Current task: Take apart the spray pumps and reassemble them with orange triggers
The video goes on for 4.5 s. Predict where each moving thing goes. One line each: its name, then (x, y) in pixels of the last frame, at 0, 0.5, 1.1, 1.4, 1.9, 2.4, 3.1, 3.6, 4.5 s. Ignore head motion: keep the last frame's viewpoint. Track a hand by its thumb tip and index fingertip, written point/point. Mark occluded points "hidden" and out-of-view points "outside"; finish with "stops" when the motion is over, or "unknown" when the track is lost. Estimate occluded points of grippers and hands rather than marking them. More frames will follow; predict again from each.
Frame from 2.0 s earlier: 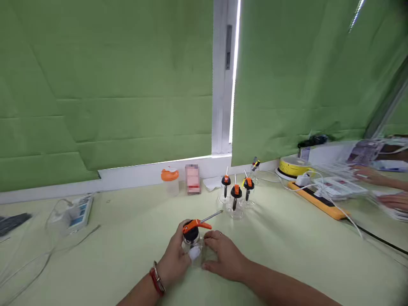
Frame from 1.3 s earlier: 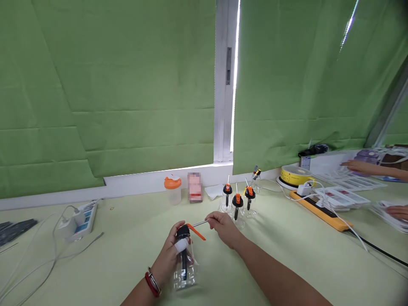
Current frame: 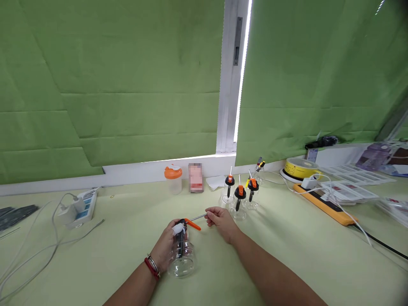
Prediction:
clear plastic bottle: (182, 258) (178, 255) (190, 229) (198, 223) (197, 245) (203, 241) (241, 230) (272, 220) (271, 216)
black pump head with metal spout: (180, 225) (178, 225) (167, 222) (176, 231) (175, 239) (177, 239) (169, 230) (174, 234) (191, 221)
orange trigger lever: (193, 224) (190, 222) (172, 208) (174, 215) (180, 218) (182, 217) (172, 211) (177, 215) (186, 231)
black pump cylinder: (180, 247) (178, 242) (185, 227) (196, 223) (196, 242) (199, 238) (187, 224) (194, 229) (206, 223)
left hand: (185, 225)/(187, 222) (181, 221)/(183, 223) (171, 218)/(173, 216) (181, 225)/(181, 222) (179, 218)/(178, 231) (180, 220)/(179, 233) (172, 214)/(170, 231) (177, 218)/(176, 232) (193, 234)/(187, 213)
right hand: (207, 212)/(205, 214) (209, 216)/(206, 217) (207, 215)/(202, 227) (209, 209)/(202, 216) (206, 260)/(193, 247) (209, 262)/(202, 225) (244, 245)/(247, 223) (265, 231)/(274, 217) (208, 224)/(205, 231)

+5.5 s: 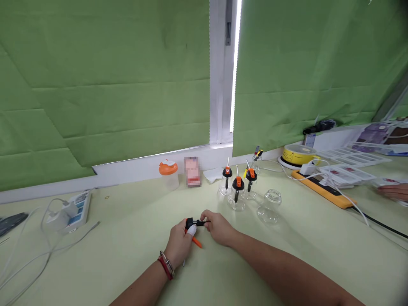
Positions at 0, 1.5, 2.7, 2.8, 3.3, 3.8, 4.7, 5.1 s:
black pump head with metal spout: (190, 224) (189, 224) (190, 223) (190, 223) (189, 224) (175, 217) stops
orange trigger lever: (194, 240) (195, 240) (195, 240) (195, 240) (195, 239) (180, 232) (173, 228) (173, 228)
black pump cylinder: (203, 223) (203, 222) (203, 221) (204, 221) (206, 221) (218, 216) (221, 214) (222, 213)
short metal piston rod: hidden hidden hidden hidden (198, 220) (183, 212) hidden hidden
left hand: (195, 225)/(195, 229) (194, 225)/(195, 230) (195, 224)/(196, 227) (195, 224)/(196, 227) (194, 224)/(195, 225) (179, 218)/(175, 218) (194, 225)/(199, 230) (211, 218)/(214, 219)
right hand: (208, 226)/(202, 222) (208, 225)/(203, 220) (208, 224)/(203, 221) (208, 224)/(203, 219) (211, 223)/(206, 222) (219, 217)/(217, 217) (222, 214)/(220, 215) (222, 214)/(220, 214)

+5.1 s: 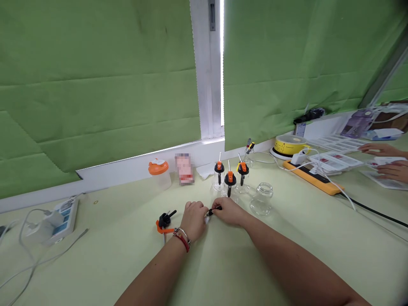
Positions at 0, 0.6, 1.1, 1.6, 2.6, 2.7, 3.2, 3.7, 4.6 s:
black pump head with metal spout: (165, 220) (165, 220) (165, 220) (165, 220) (165, 221) (166, 225) (173, 236) (176, 243) (167, 237)
orange trigger lever: (163, 230) (163, 230) (163, 230) (163, 230) (172, 233) (163, 251) (168, 246) (174, 240) (158, 232)
black pump cylinder: (214, 210) (217, 220) (214, 220) (213, 218) (208, 215) stops
short metal piston rod: hidden hidden hidden hidden hidden hidden (184, 236) (183, 232) (182, 225)
left hand: (204, 217)/(207, 217) (207, 213)/(207, 218) (206, 212)/(208, 216) (208, 214)/(208, 217) (169, 224)/(161, 227) (168, 230)/(166, 224) (172, 247)/(176, 237) (178, 250)/(182, 242) (169, 245)/(173, 232)
right hand: (215, 211)/(212, 212) (221, 221)/(219, 219) (218, 223)/(216, 212) (217, 219)/(214, 215) (210, 216)/(205, 214) (208, 217)/(204, 217) (186, 258)/(195, 252) (185, 252)/(192, 245) (186, 234)/(185, 238)

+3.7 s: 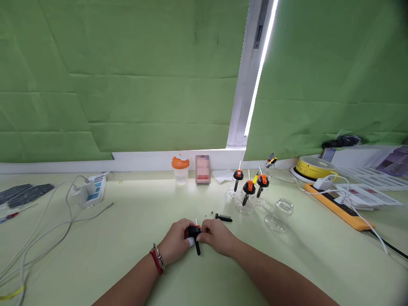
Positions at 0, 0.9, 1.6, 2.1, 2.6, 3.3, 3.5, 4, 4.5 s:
black pump head with metal spout: (193, 232) (185, 224) (213, 211) (186, 205) (161, 210) stops
orange trigger lever: (197, 226) (185, 216) (184, 224) (185, 218) stops
clear plastic bottle: (245, 205) (245, 205) (245, 205) (247, 206) (248, 207) (190, 283) (187, 282) stops
black pump head with orange trigger: (249, 188) (249, 188) (249, 188) (249, 188) (254, 187) (189, 240) (187, 237) (185, 236) (183, 235)
black pump cylinder: (245, 201) (245, 201) (245, 201) (247, 202) (248, 203) (189, 284) (186, 278) (185, 277) (184, 275)
left hand: (192, 239)/(197, 233) (184, 233)/(189, 222) (184, 212)/(181, 216) (190, 211)/(188, 197) (162, 213)/(158, 203) (203, 248)/(203, 232) (196, 238)/(198, 231) (194, 236)/(197, 231) (193, 236)/(196, 230)
right hand: (199, 243)/(206, 239) (201, 227)/(198, 231) (217, 214)/(225, 225) (229, 194)/(228, 189) (250, 190)/(252, 180) (231, 218)/(229, 217) (225, 219)/(220, 212) (229, 216)/(222, 206) (229, 216)/(227, 210)

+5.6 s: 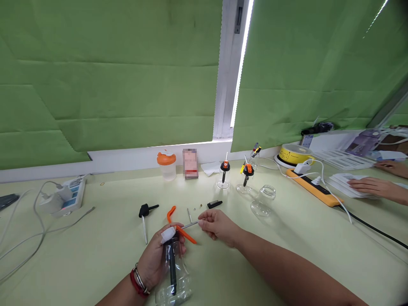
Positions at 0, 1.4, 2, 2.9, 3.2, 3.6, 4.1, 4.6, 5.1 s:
clear plastic bottle: (173, 278) (168, 272) (197, 250) (201, 249) (200, 251) (241, 217) (248, 204) (247, 201) (247, 201)
black pump head with orange trigger: (171, 235) (161, 231) (169, 232) (173, 244) (177, 249) (172, 242) (173, 242) (187, 257) (187, 231)
black pump cylinder: (173, 273) (167, 267) (193, 246) (199, 249) (198, 250) (195, 233) (198, 236) (206, 258) (209, 227)
small brass nozzle tip: (200, 221) hidden (201, 205) stops
left hand: (176, 228)/(183, 227) (166, 225)/(173, 222) (172, 232)/(176, 219) (176, 231)/(176, 243) (184, 238)/(180, 248) (173, 226)/(176, 238) (175, 226)/(179, 237) (188, 234)/(195, 248) (199, 238)/(197, 237)
right hand: (198, 221)/(200, 223) (207, 214)/(204, 218) (211, 226)/(198, 242) (213, 258)/(206, 222) (212, 281)/(200, 243) (242, 227)/(241, 209) (244, 211)/(258, 192) (215, 264)/(198, 254) (209, 231)/(212, 240)

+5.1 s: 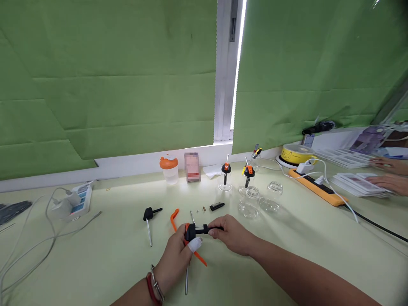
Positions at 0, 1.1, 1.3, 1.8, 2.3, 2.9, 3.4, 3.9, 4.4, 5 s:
black pump head with orange trigger: (190, 232) (189, 222) (190, 222) (189, 222) (189, 221) (188, 221) (188, 221) (189, 222) (188, 220) (197, 235)
black pump cylinder: (211, 229) (203, 218) (203, 218) (203, 217) (203, 216) (203, 216) (203, 216) (203, 216) (204, 216) (219, 209)
left hand: (201, 238)/(199, 238) (196, 222)/(190, 232) (196, 222)/(190, 231) (196, 220)/(190, 231) (195, 221)/(190, 231) (195, 221)/(189, 231) (194, 220)/(189, 231) (195, 221)/(191, 231) (194, 221)/(189, 231) (202, 237)/(193, 246)
right hand: (211, 232)/(214, 240) (203, 221)/(202, 218) (203, 221)/(202, 218) (202, 220)/(201, 215) (202, 220)/(201, 216) (202, 220)/(200, 216) (202, 219)/(199, 216) (201, 221)/(198, 216) (204, 220)/(202, 217) (221, 210)/(219, 211)

